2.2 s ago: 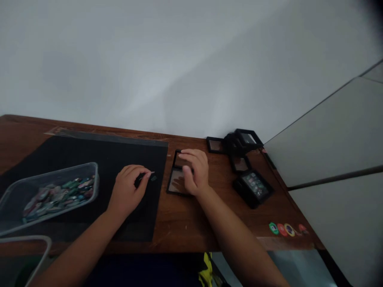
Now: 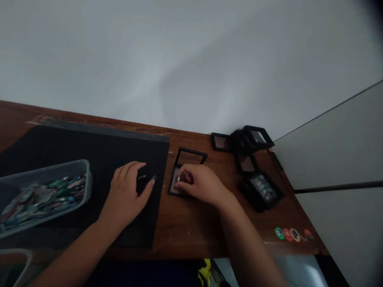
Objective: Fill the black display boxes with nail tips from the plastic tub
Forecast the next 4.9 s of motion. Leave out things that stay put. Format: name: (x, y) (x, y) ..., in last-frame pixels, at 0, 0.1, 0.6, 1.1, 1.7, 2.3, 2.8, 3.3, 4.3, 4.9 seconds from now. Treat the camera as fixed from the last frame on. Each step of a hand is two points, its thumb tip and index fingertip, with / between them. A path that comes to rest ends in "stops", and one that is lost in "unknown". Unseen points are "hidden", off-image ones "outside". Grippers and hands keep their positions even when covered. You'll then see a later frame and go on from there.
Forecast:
left hand: (151, 180)/(147, 166) (149, 182)/(144, 168) (144, 176)/(144, 174) (146, 175)/(143, 174) (145, 175)/(145, 172) (144, 175)/(142, 174) (141, 174)/(141, 173) (144, 177)/(145, 177) unknown
right hand: (178, 185)/(179, 180) (178, 188)/(180, 182) (176, 184)/(179, 178) (184, 171)/(181, 180) (181, 174)/(185, 185) (179, 171)/(182, 183) (173, 173)/(181, 184) (169, 178)/(171, 176) (163, 183)/(166, 184) (147, 194)/(148, 177)

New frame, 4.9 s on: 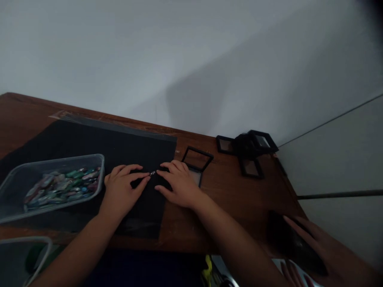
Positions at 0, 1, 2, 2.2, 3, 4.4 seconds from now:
dark glittery nail tip: (153, 172) (160, 176) (179, 173) (179, 174) (179, 174) hidden
left hand: (147, 176)/(148, 175) (153, 179)/(156, 176) (157, 174)/(160, 173) (165, 174)/(165, 173) (157, 173)/(159, 170) (74, 180)/(78, 178)
right hand: (155, 188)/(156, 173) (166, 178)/(163, 172) (183, 179)/(182, 177) stops

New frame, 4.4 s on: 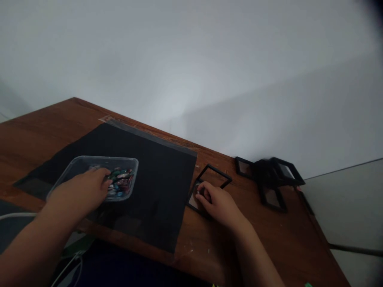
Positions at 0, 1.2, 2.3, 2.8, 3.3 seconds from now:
left hand: (107, 176)/(109, 175) (124, 166)/(121, 143) (116, 184)/(111, 184) (124, 181)/(125, 178) (120, 168)/(119, 171)

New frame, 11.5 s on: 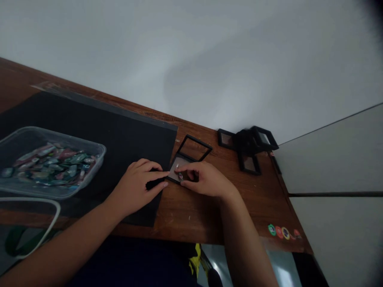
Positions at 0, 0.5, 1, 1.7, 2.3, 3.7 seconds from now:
dark patterned shiny nail tip: (181, 176) (181, 173) (183, 168) (180, 171) (183, 169) (184, 164)
left hand: (165, 181)/(170, 175) (163, 179)/(171, 174) (163, 179)/(170, 174) (173, 173)/(170, 156) (175, 163)/(174, 160) (174, 160)/(175, 162)
right hand: (183, 183)/(175, 172) (181, 178)/(176, 168) (185, 174)/(180, 165) (180, 177)/(175, 168) (186, 176)/(182, 165) (183, 169)/(186, 166)

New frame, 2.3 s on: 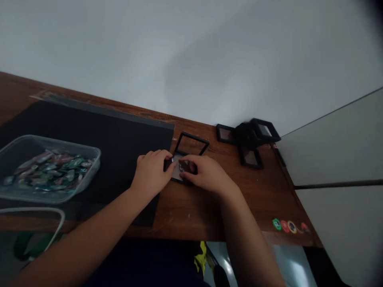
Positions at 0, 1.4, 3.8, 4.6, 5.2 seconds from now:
green shiny nail tip: hidden hidden hidden (163, 157) (177, 161)
right hand: (184, 175)/(180, 164) (181, 167)/(184, 164) (174, 168)/(174, 165) (176, 167)/(177, 164) (179, 166)/(174, 157)

